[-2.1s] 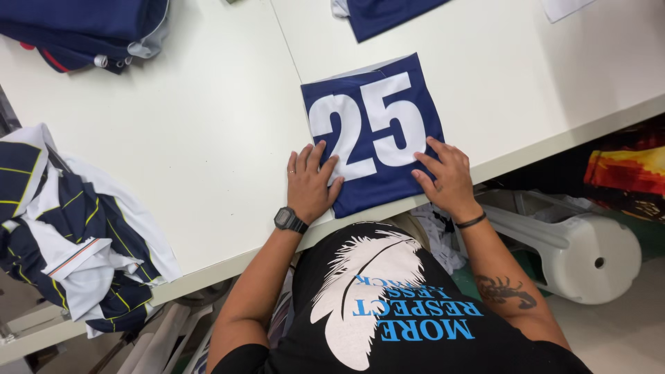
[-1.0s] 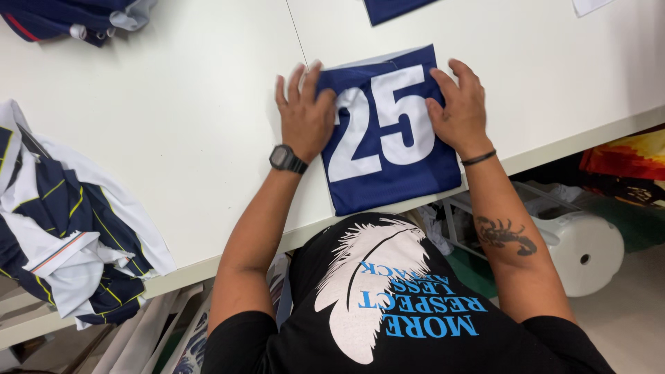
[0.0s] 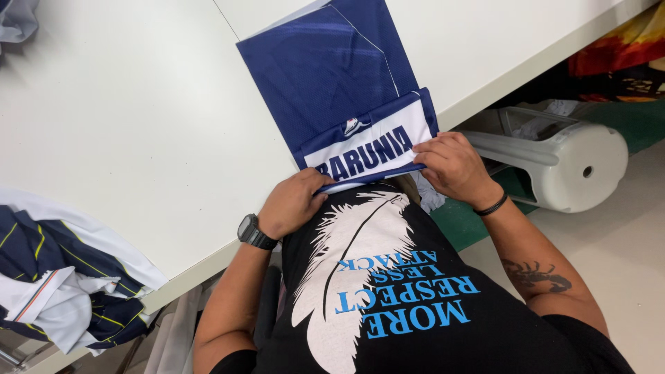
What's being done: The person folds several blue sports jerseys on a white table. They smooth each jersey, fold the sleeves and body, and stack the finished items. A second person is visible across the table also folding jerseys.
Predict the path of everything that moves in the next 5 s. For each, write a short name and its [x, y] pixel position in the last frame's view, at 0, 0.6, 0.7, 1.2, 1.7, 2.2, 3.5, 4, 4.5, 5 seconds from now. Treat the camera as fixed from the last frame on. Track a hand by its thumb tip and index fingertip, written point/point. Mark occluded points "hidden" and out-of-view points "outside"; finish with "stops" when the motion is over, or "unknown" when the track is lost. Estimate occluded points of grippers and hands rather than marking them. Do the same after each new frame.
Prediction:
navy BARUNIA number 25 jersey: [341, 96] [348, 94] [346, 87] outside outside [310, 11] stops
left hand: [325, 195]/[333, 180] [313, 197]/[317, 183] [311, 190]/[320, 169] [298, 80]/[263, 23] [306, 90]/[278, 44] [304, 114]/[262, 65] [267, 118]/[247, 95] [268, 117]/[248, 94] [268, 117]/[255, 96] [301, 125]/[298, 113]
right hand: [424, 170]/[418, 161] [414, 173]/[410, 158] [405, 176]/[406, 147] [369, 57]/outside [415, 40]/outside [418, 28]/[426, 1] [429, 30]/[430, 15] [432, 27]/[431, 14] [431, 24]/[431, 12] [408, 66]/[417, 37]

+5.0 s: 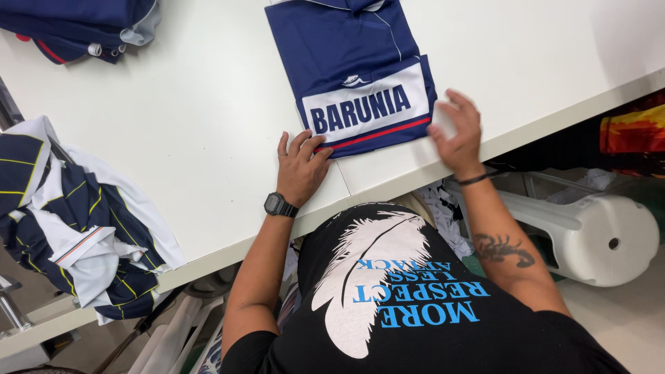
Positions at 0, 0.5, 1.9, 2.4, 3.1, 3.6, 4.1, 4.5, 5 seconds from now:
navy BARUNIA number 25 jersey: [351, 75] [352, 73] [367, 115] [370, 121] [365, 163] outside outside [292, 82] [291, 122]
left hand: [329, 162]/[329, 151] [330, 158]/[329, 148] [413, 237]/[420, 227] [385, 231]/[392, 221] [344, 246]/[353, 232] unknown
right hand: [428, 125]/[439, 104] [417, 142]/[417, 117] [452, 204]/[442, 189] [497, 216]/[487, 196] [524, 234]/[520, 212] outside [505, 68]/[523, 28] [333, 163]/[322, 145] [412, 147]/[418, 117]

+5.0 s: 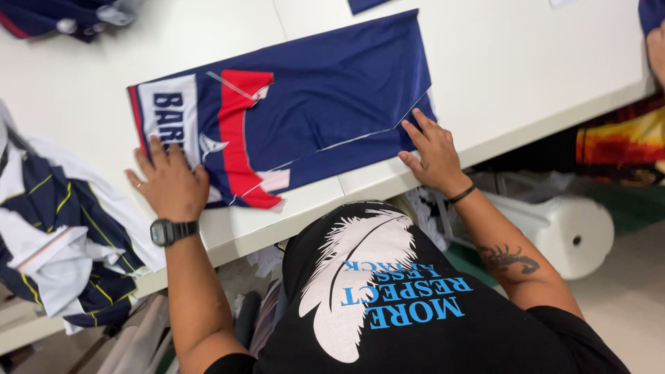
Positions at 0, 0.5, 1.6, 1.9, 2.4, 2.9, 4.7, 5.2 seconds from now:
navy BARUNIA number 25 jersey: [286, 116] [285, 123] [291, 126] [297, 126] [255, 141] [258, 139] [317, 111] [309, 117]
left hand: [205, 161]/[181, 137] [325, 149]/[321, 145] [200, 175]/[179, 153] [222, 136]/[186, 130] outside [131, 224]/[116, 214] [233, 44]/[221, 19] [228, 175]/[204, 155]
right hand: [405, 147]/[412, 118] [398, 134]/[399, 122] [414, 43]/[416, 43] [395, 96]/[403, 85] [391, 100]/[396, 90] [402, 97]/[404, 89] unknown

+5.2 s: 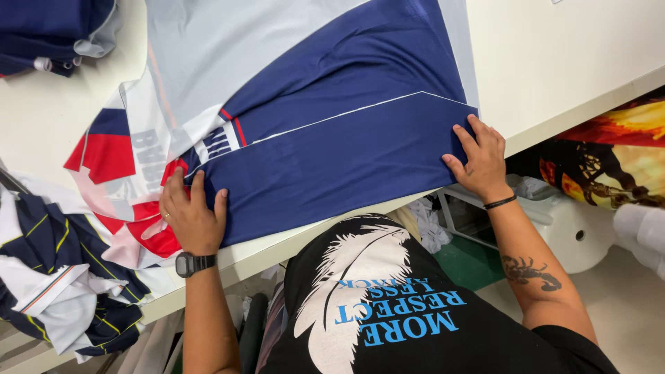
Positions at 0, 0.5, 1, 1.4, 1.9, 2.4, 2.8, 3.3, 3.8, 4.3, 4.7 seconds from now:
navy BARUNIA number 25 jersey: [301, 125] [300, 129] [295, 130] [295, 136] [299, 126] [294, 127] [305, 114] [316, 150] [307, 172] [318, 164] [321, 136]
left hand: [224, 189]/[199, 172] [215, 228]/[198, 211] [222, 243]/[219, 237] [228, 170]/[224, 165] [182, 144]/[145, 120] [162, 125]/[136, 109] [180, 31]/[164, 5] [210, 180]/[208, 172] [189, 200]/[177, 194] [181, 202]/[130, 209] [144, 189]/[112, 197]
right hand: [443, 157]/[457, 127] [445, 182]/[458, 153] [464, 173]/[458, 158] [462, 138]/[465, 124] [411, 37]/[419, 1] [441, 24]/outside outside [467, 96]/[470, 88] [445, 138]/[457, 117] [424, 113]/[429, 73] [435, 64]/[466, 34]

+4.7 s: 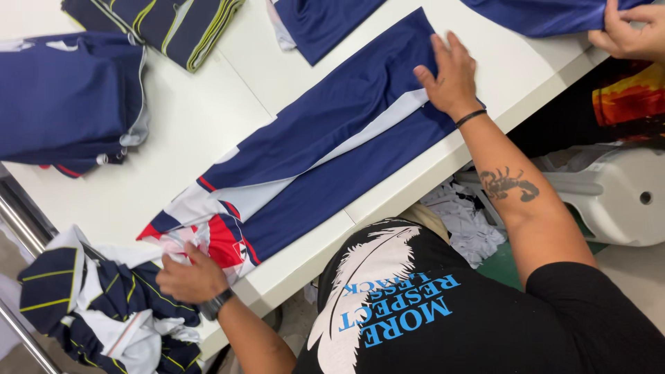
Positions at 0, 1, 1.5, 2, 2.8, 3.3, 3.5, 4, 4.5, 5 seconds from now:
navy BARUNIA number 25 jersey: [317, 161] [319, 154] [310, 156] [389, 118] [362, 115] [369, 126] [340, 127] [260, 178] [308, 139] [301, 144]
left hand: [191, 242]/[168, 254] [205, 250]/[178, 247] [195, 258]/[181, 254] [313, 162]/[285, 98] [338, 216]/[333, 208] [301, 170]/[273, 132] [290, 195]/[250, 174] [258, 245]/[250, 259] [330, 182]/[312, 158] [332, 188]/[315, 165]
right hand: [410, 71]/[432, 37] [293, 216]/[278, 190] [357, 191]/[346, 174] [445, 145]/[451, 134] [393, 186]/[394, 167] [368, 183]/[357, 147] [357, 177]/[339, 144] [322, 224]/[299, 202] [381, 143]/[363, 123] [432, 137]/[439, 113]

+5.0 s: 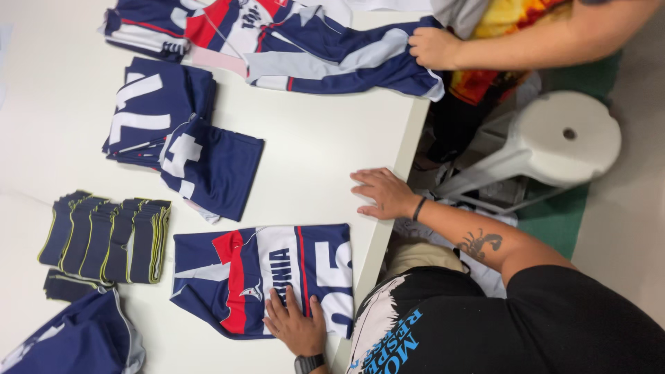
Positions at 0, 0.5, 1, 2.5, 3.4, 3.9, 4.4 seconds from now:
left hand: [313, 297]/[288, 287] [312, 314]/[283, 317] [344, 313]/[319, 319] [343, 316]/[320, 322] stops
right hand: [360, 211]/[354, 189] [359, 221]/[352, 206] [364, 232]/[356, 209] stops

